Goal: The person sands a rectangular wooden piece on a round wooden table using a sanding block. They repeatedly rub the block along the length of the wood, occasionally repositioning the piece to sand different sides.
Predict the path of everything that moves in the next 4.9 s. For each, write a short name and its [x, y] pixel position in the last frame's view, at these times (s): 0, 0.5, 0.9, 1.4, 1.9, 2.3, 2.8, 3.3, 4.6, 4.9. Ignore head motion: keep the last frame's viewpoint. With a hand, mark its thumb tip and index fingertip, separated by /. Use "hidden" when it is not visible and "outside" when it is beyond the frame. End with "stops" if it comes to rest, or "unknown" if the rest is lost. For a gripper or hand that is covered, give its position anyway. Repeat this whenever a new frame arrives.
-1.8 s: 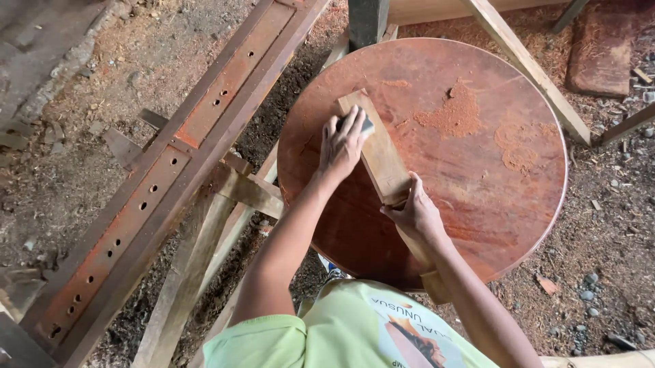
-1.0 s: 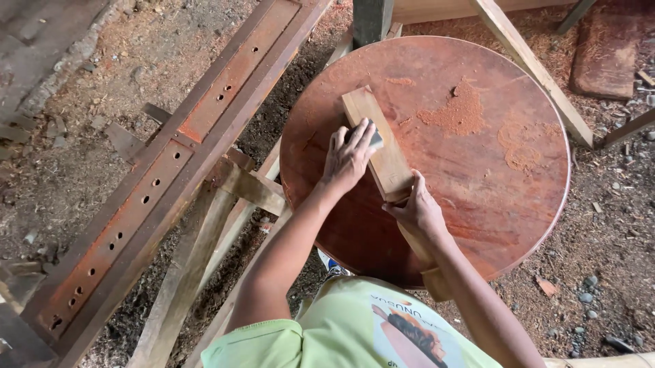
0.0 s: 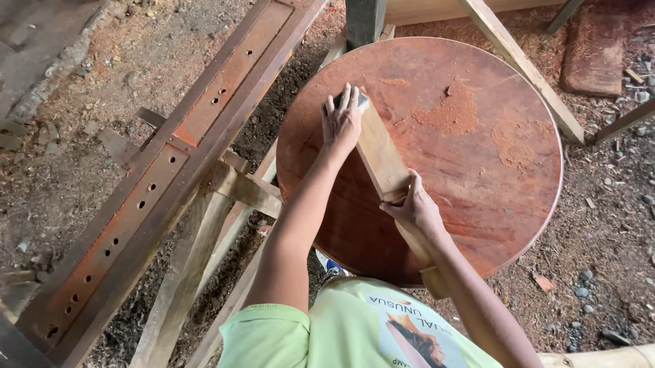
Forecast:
dark sanding block: [352, 102] [376, 110] [392, 140] [365, 86] [372, 103] [391, 140] [366, 95] [366, 97] [376, 127] [360, 102]
left hand: [364, 110]/[356, 89] [382, 117]/[384, 95] [399, 144]/[400, 121] [375, 95]/[370, 74] [383, 111]/[381, 88] [397, 145]/[398, 123] [374, 104]/[369, 84] [374, 104]/[370, 83] [382, 133]/[382, 112] [369, 110]/[365, 89]

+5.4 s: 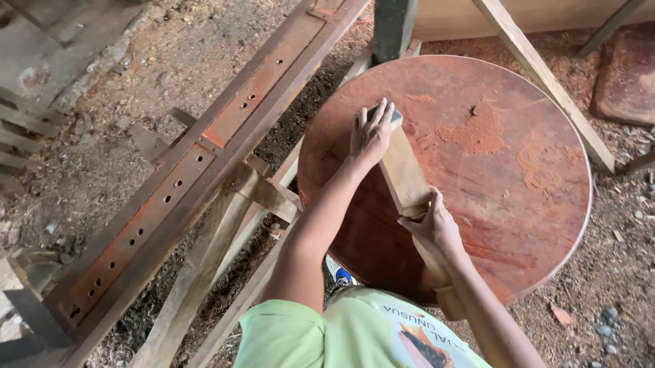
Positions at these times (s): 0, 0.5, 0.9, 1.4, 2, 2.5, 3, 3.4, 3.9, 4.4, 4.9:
dark sanding block: [386, 117] [401, 156] [403, 151] [392, 130] [377, 107] [381, 132] [389, 156] [374, 106] [393, 108] [418, 149] [368, 98]
left hand: [395, 128]/[392, 106] [407, 165]/[404, 140] [408, 160]/[405, 135] [401, 140]/[394, 117] [386, 117]/[382, 96] [388, 138]/[387, 116] [394, 164]/[396, 142] [383, 115]/[380, 95] [401, 117]/[400, 97] [422, 156]/[426, 134] [370, 98]/[366, 87]

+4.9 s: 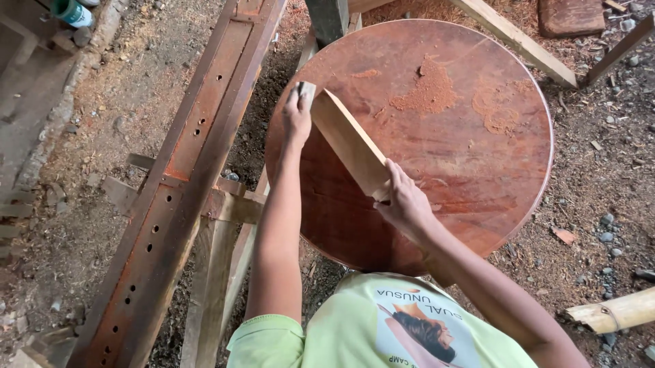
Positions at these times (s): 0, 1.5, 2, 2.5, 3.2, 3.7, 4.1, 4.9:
turned wooden table leg: [376, 179] [364, 174] [372, 184] [390, 186] [366, 188] [374, 183] [362, 189] [367, 184]
dark sanding block: [305, 94] [270, 99] [230, 169] [218, 196] [270, 161] [274, 165] [264, 180] [333, 181]
left hand: [307, 94]/[301, 84] [265, 95]/[263, 100] [220, 169]/[224, 175] [211, 197]/[216, 195] [267, 158]/[271, 153] [273, 162]/[274, 154] [265, 176]/[264, 170] [345, 190]/[338, 169]
right hand: [379, 209]/[391, 163] [355, 160]/[365, 148] [335, 143]/[336, 140] [315, 121]/[327, 101] [363, 210]/[389, 179] [382, 222]/[395, 195] [377, 235]/[388, 193] [379, 235]/[394, 199]

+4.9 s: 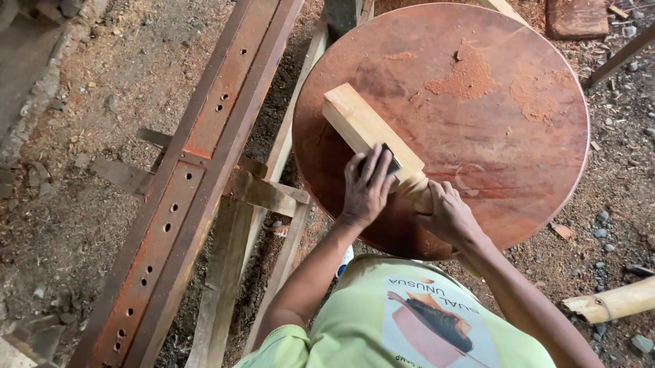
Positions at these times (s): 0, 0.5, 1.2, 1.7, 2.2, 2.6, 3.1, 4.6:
turned wooden table leg: [403, 169] [403, 178] [413, 163] [410, 166] [410, 166] [412, 162] [423, 161] [422, 163]
dark sanding block: [383, 163] [292, 92] [351, 115] [352, 118] [355, 118] [347, 100] [380, 96] [403, 113]
left hand: [395, 173]/[390, 150] [297, 90]/[285, 75] [362, 119]/[353, 100] [360, 126]/[354, 104] [351, 125]/[355, 102] [359, 104]/[352, 86] [388, 106]/[385, 84] [408, 122]/[405, 98]
right hand: [416, 220]/[430, 184] [413, 221]/[426, 187] [429, 196]/[435, 175] [386, 137]/[390, 128] [379, 121]/[373, 94] [415, 156]/[412, 130] [428, 179]/[443, 157] [429, 183]/[443, 163]

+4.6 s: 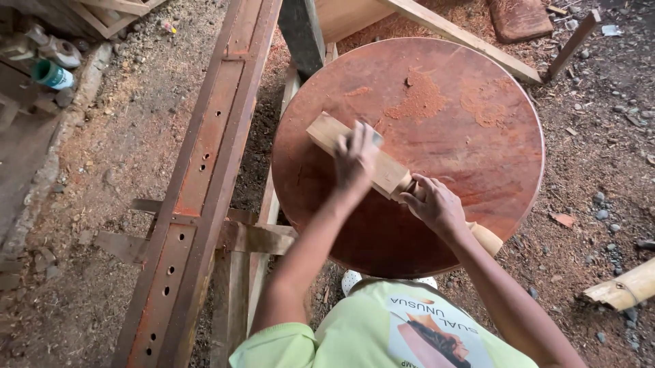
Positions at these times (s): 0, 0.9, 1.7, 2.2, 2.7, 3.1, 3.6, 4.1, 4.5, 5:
turned wooden table leg: [394, 180] [380, 195] [382, 201] [380, 202] [377, 208] [381, 211] [378, 205] [383, 209] [380, 207] [372, 214]
dark sanding block: [368, 137] [298, 135] [344, 190] [273, 167] [279, 225] [280, 243] [294, 225] [300, 224] [303, 223] [296, 230]
left hand: [374, 145]/[367, 123] [304, 141]/[300, 124] [353, 197]/[344, 179] [278, 167]/[264, 157] [277, 222]/[275, 220] [277, 243]/[281, 246] [291, 226]/[290, 222] [296, 219]/[291, 211] [299, 226]/[298, 217] [292, 228]/[291, 219]
right hand: [403, 198]/[414, 176] [389, 223]/[391, 190] [394, 224]/[391, 194] [375, 232]/[385, 194] [332, 209]/[332, 170] [321, 191]/[324, 154] [375, 224]/[386, 181] [409, 250]/[407, 213] [412, 247]/[401, 212] [390, 249]/[382, 222]

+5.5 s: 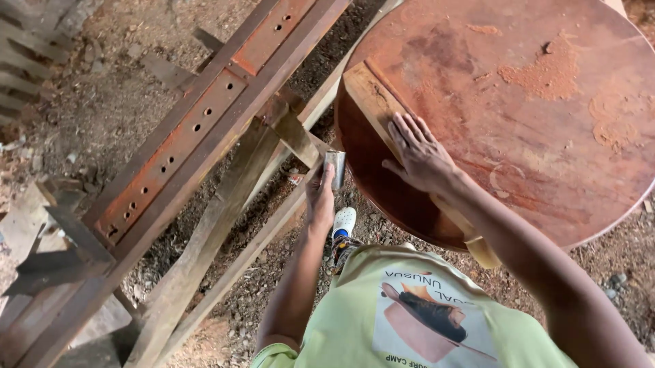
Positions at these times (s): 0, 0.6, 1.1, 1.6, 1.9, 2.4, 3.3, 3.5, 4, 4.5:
turned wooden table leg: [420, 164] [428, 158] [419, 161] [411, 168] [408, 169] [416, 162] [421, 163] [422, 157] [428, 174] [428, 174]
dark sanding block: [334, 169] [347, 175] [366, 172] [363, 176] [360, 177] [351, 175] [356, 172] [354, 172] [348, 153] [344, 152]
left hand: [331, 164]/[337, 159] [343, 171]/[342, 166] [361, 166]/[361, 160] [351, 166]/[356, 169] [346, 171]/[351, 176] [343, 167]/[349, 167] [350, 163]/[357, 164] [347, 170]/[349, 166] [328, 148]/[343, 144] [343, 91]/[357, 85]
right hand: [382, 165]/[392, 123] [423, 186]/[450, 141] [412, 188]/[425, 138] [411, 198]/[410, 150] [414, 201]/[402, 152] [417, 185]/[424, 136] [420, 197]/[443, 139] [423, 195]/[448, 145] [477, 130]/[521, 93] [362, 122]/[356, 77]

